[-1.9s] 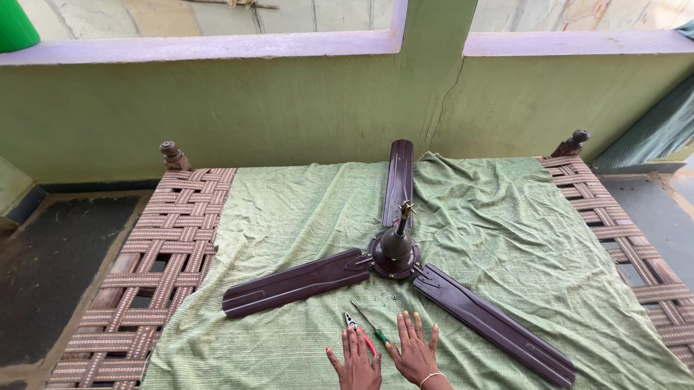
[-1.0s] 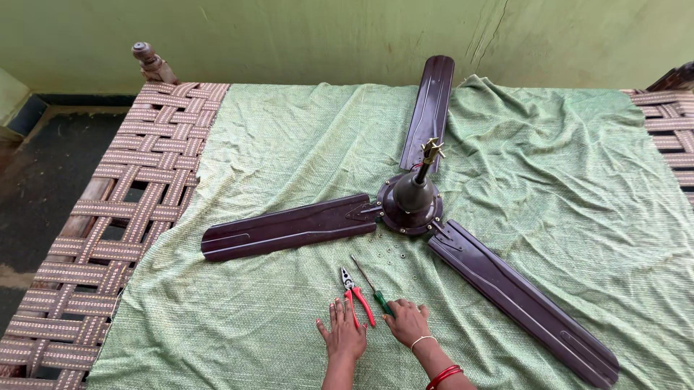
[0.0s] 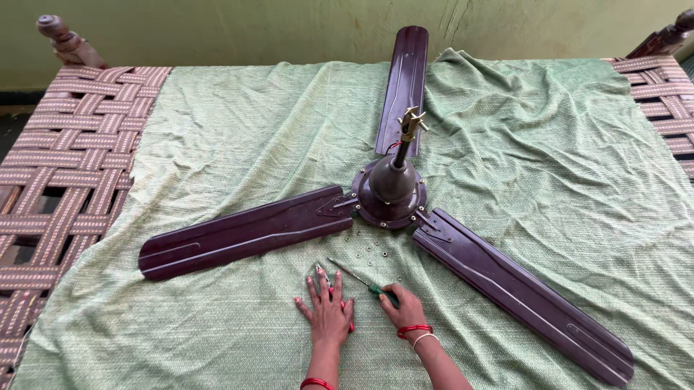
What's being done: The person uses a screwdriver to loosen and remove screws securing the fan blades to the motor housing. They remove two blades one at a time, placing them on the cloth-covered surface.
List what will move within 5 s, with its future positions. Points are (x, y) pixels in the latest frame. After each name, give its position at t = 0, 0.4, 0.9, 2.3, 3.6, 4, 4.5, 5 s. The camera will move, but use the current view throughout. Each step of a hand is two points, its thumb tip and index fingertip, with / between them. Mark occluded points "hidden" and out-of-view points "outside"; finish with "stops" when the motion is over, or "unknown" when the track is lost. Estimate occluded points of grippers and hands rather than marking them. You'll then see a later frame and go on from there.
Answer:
green-handled screwdriver: (367, 284) (361, 246) (369, 222) (354, 232) (383, 280) (394, 278) (397, 270) (382, 261)
left hand: (353, 299)/(337, 272) (350, 302)/(338, 278) (343, 319)/(333, 294) (374, 328)/(357, 308) (372, 327)/(351, 306) (369, 327)/(349, 304) (350, 279)/(345, 252) (351, 278)/(346, 255)
right hand: (381, 297)/(385, 290) (379, 303)/(384, 294) (382, 308)/(385, 301) (390, 245)/(397, 235) (390, 241)/(405, 228) (394, 227)/(403, 212) (387, 224)/(397, 208) (384, 222)/(391, 204)

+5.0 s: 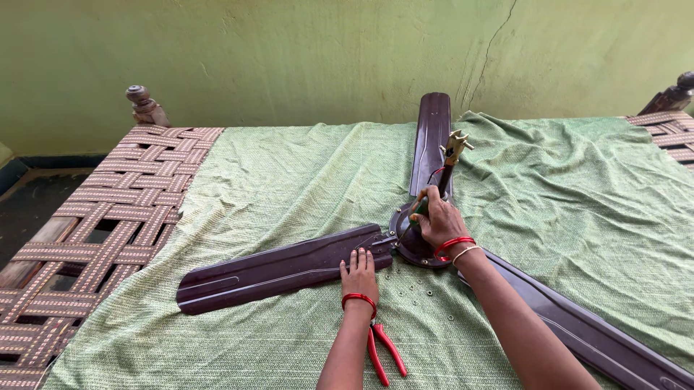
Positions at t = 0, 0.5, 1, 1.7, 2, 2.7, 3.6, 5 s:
green-handled screwdriver: (414, 219) (410, 214) (403, 215) (402, 211) (410, 206) (396, 205) stops
left hand: (370, 274)/(367, 250) (377, 266)/(378, 246) stops
right hand: (413, 215)/(423, 197) (404, 208)/(410, 192) (395, 212)/(403, 197) (396, 200)/(404, 195) (404, 184)/(405, 199) (381, 195)/(395, 195) (389, 201)/(396, 185) (394, 200)/(397, 183)

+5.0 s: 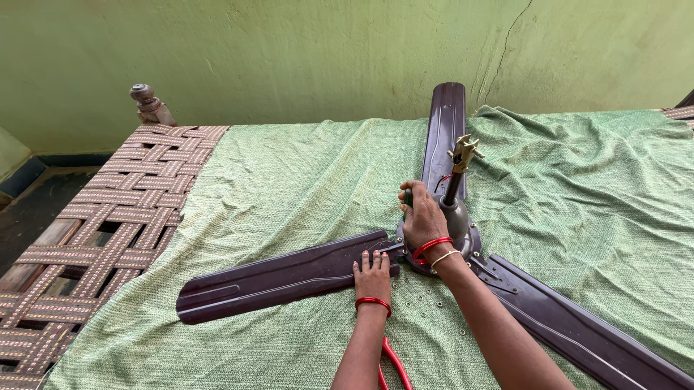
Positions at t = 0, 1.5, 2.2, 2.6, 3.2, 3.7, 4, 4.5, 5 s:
right hand: (402, 207)/(405, 188) (396, 203)/(407, 190) (404, 202)/(407, 192) (400, 183)/(404, 200) (395, 199)/(415, 192) (407, 201)/(409, 188) (390, 208)/(400, 196) (401, 208)/(392, 201) (383, 199)/(386, 199)

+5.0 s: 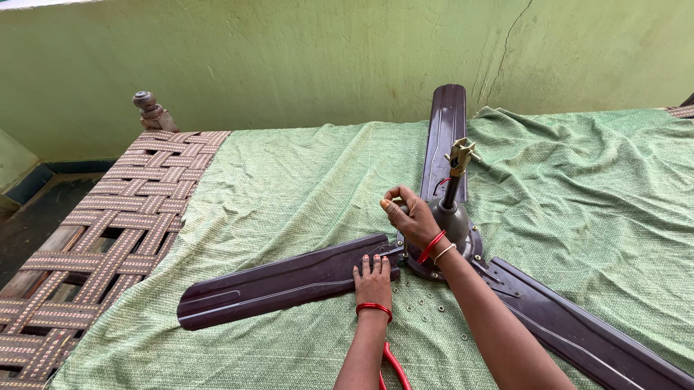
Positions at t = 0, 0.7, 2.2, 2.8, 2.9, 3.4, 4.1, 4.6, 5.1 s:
right hand: (383, 204)/(386, 204) (395, 204)/(411, 194) (398, 208)/(407, 189) (395, 206)/(410, 187) (398, 204)/(409, 185) (387, 214)/(404, 192) (395, 205)/(412, 194) (406, 207)/(412, 188) (406, 207)/(409, 179)

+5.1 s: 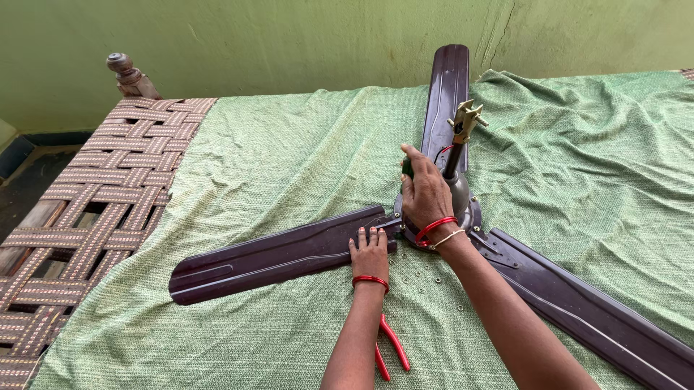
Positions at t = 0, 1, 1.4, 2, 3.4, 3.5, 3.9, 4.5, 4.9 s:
green-handled screwdriver: (407, 182) (407, 185) (407, 185) (406, 184) (451, 225) (456, 255) (467, 307) stops
right hand: (403, 176)/(407, 145) (397, 180)/(401, 158) (395, 176)/(403, 157) (400, 177)/(403, 157) (477, 197)/(480, 184) (481, 211)/(481, 199) (487, 260)/(482, 252) (482, 265)/(481, 255) (411, 237)/(410, 231)

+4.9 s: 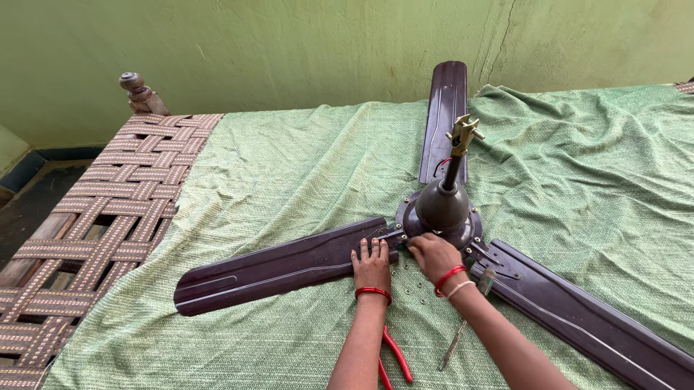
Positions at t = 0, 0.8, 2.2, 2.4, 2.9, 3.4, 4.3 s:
small silver screw: (404, 237) (401, 230) (402, 231) (405, 242) (430, 257) (422, 273) hidden
right hand: (412, 248)/(412, 243) (400, 238)/(403, 234) (411, 238)/(401, 233) (412, 245)/(406, 243) (435, 261)/(435, 255) (425, 277)/(424, 271) (391, 293)/(383, 289)

